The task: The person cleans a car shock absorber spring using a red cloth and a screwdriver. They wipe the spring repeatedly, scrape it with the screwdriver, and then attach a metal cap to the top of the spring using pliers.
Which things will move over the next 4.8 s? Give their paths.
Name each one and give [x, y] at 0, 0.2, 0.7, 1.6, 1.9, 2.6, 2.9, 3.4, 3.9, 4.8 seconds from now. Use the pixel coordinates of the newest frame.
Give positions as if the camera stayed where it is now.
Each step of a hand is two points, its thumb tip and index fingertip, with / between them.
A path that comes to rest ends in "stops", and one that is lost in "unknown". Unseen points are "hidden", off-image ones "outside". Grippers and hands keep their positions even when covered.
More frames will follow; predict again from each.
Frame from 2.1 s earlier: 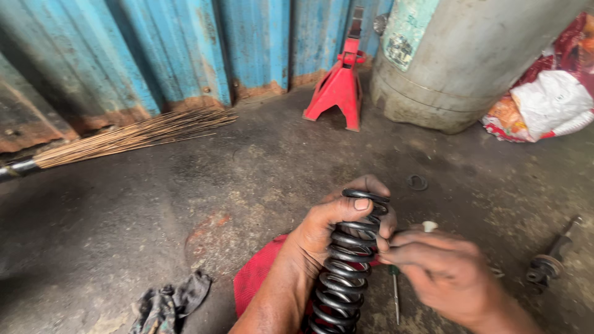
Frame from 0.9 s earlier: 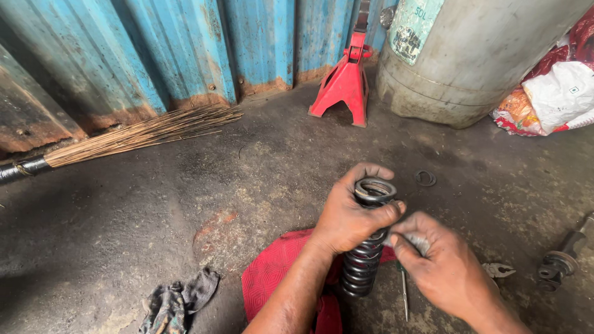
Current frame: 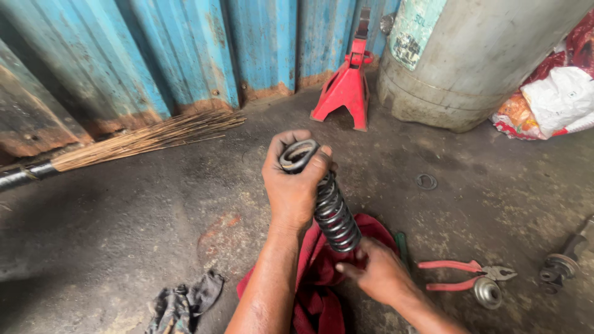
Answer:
black coil spring: [324, 199] [314, 197] [312, 192] [362, 206] [352, 208] [354, 245] [357, 264] [351, 254] [374, 270] [391, 218]
red cloth: [320, 269] [336, 266] [361, 268] [360, 262] [371, 257] [412, 261] [354, 255] [364, 261] [462, 256] [427, 269]
left hand: [329, 153]/[310, 142] [322, 149]/[302, 140] [321, 146]/[298, 139] [391, 184]/[367, 176] [376, 183]/[349, 177] [404, 267]/[425, 194] [397, 287]/[418, 210] [400, 283]/[433, 216] [406, 291]/[412, 192] [331, 197]/[355, 180]
right hand: [344, 266]/[355, 255] [381, 231]/[374, 231] [398, 309]/[401, 307] [382, 288]/[388, 248] [362, 306]/[356, 287] [449, 255]/[438, 233] [420, 254]/[428, 252] [422, 270]/[427, 255] [469, 233]/[478, 233] [459, 225]/[437, 249]

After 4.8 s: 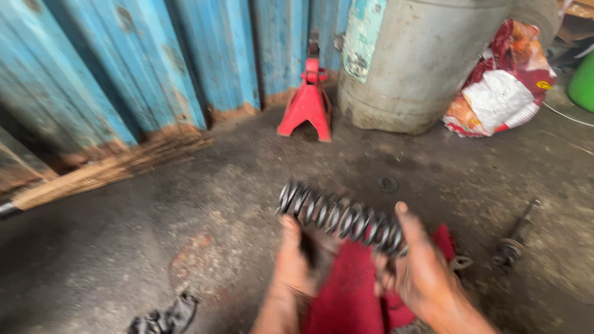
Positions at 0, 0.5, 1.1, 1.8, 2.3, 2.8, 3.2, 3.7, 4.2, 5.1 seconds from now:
black coil spring: [342, 219] [289, 229] [282, 216] [320, 217] [319, 215] [316, 217] [316, 215] [317, 209] [327, 209] [291, 209]
flat metal scraper blade: hidden hidden [382, 289] [375, 237] [375, 236] [375, 235] [373, 238] [370, 243] [377, 240] [392, 233]
left hand: [282, 206]/[306, 188] [265, 209]/[282, 211] [273, 198]/[281, 199] [315, 196]/[315, 197] [326, 195]/[306, 188] [308, 198]/[310, 196] [320, 199]/[300, 193] [314, 200]/[297, 183] [339, 211]/[308, 181] [281, 201]/[290, 185]

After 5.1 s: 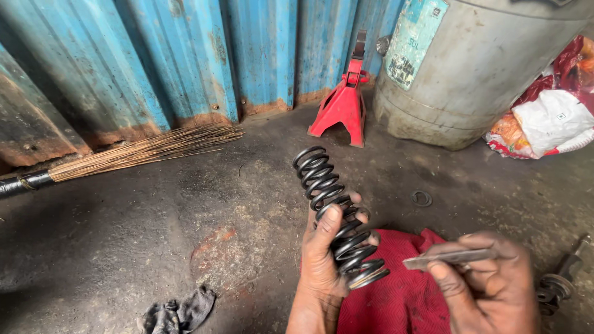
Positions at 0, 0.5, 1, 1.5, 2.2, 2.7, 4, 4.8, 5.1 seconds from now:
black coil spring: [339, 217] [351, 220] [336, 224] [342, 232] [308, 209] [332, 230] [351, 238] [340, 235] [351, 226]
red cloth: [399, 288] [399, 288] [399, 288] [399, 288] [399, 288] [421, 279] [407, 311] [393, 291] [423, 295]
flat metal scraper blade: [447, 258] [448, 257] [448, 256] [419, 270] hidden hidden hidden hidden hidden
left hand: [331, 208]/[337, 191] [374, 223]/[347, 185] [333, 218]/[348, 201] [326, 218]/[344, 208] [321, 204]/[309, 192] [333, 216]/[329, 209] [342, 226]/[346, 217] [339, 223]/[344, 214] [356, 217]/[356, 203]
right hand: [440, 264]/[464, 244] [411, 291]/[412, 286] [445, 260]/[456, 250] [418, 271]/[433, 259] outside/[415, 323] [392, 289]/[397, 241] [405, 244]/[391, 241] [393, 263]/[382, 242] [412, 254]/[397, 237]

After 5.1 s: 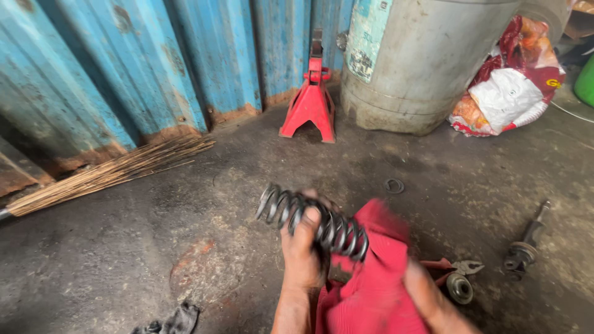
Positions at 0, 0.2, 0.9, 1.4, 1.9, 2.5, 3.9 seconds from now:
black coil spring: [313, 222] [306, 223] [312, 225] [326, 240] [294, 215] [281, 227] [307, 202]
red cloth: [376, 278] [348, 272] [372, 264] [363, 283] [337, 262] [325, 277] [366, 276]
left hand: [315, 212]/[316, 198] [288, 200]/[304, 206] [332, 216]/[321, 199] [347, 247]/[339, 215] [309, 211]/[297, 197] [271, 204]/[275, 204] [294, 206]/[293, 194]
right hand: [378, 240]/[365, 226] [358, 268]/[359, 228] [367, 258]/[369, 228] [368, 266]/[351, 244] [341, 268]/[353, 254] [345, 304]/[345, 266] [365, 266]/[359, 265]

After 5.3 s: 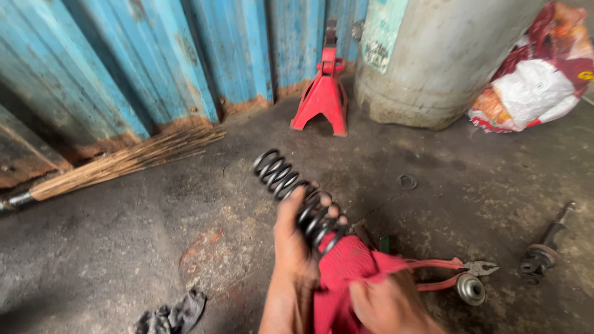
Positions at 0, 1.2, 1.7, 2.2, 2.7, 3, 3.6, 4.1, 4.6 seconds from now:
black coil spring: [302, 200] [299, 209] [268, 210] [302, 221] [297, 193] [329, 219] [321, 271] [326, 219] [316, 218]
red cloth: [351, 283] [344, 280] [342, 285] [328, 263] [391, 264] [375, 273] [351, 280] [351, 280] [361, 280]
left hand: [301, 191]/[312, 187] [315, 199]/[299, 194] [287, 196]/[289, 196] [330, 211]/[332, 210] [328, 219]/[313, 203] [329, 233]/[350, 205] [309, 266]/[326, 253] [300, 194]/[311, 195] [300, 189]/[318, 190]
right hand: [355, 277]/[349, 268] [358, 258]/[344, 255] [371, 265]/[363, 248] [361, 250]/[358, 226] [384, 243]/[380, 227] [410, 245]/[386, 232] [342, 293]/[341, 271] [378, 256]/[376, 235] [369, 268]/[359, 249]

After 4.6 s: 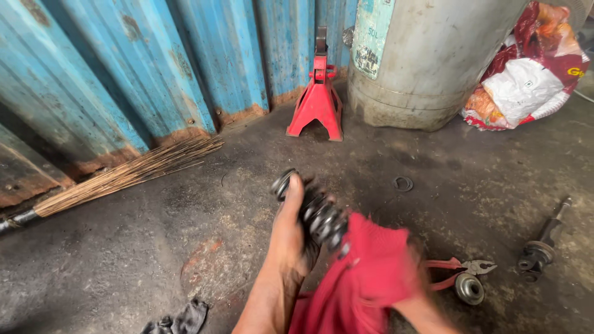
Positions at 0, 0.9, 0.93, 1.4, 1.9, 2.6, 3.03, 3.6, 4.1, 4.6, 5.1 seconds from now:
black coil spring: [316, 213] [322, 212] [325, 216] [264, 204] [278, 193] [476, 160] [485, 195] [549, 139] [544, 137] [438, 218] [441, 205]
red cloth: [362, 274] [344, 270] [349, 272] [389, 272] [320, 297] [350, 288] stops
left hand: [299, 186]/[318, 186] [322, 197]/[321, 187] [328, 203]/[326, 191] [243, 177]/[252, 170] [281, 177]/[273, 170] [384, 240]/[386, 183] [360, 230]/[367, 205] [358, 230]/[364, 208] [362, 227]/[362, 208] [363, 230]/[363, 210] [363, 238]/[367, 219]
right hand: [370, 261]/[360, 243] [344, 273]/[354, 226] [343, 271]/[352, 231] [405, 214]/[365, 233] [338, 302]/[351, 238] [452, 199]/[472, 174] [463, 186]/[479, 176] [507, 144]/[515, 142] [486, 152]/[528, 124] [441, 194]/[451, 183] [428, 183]/[445, 179]

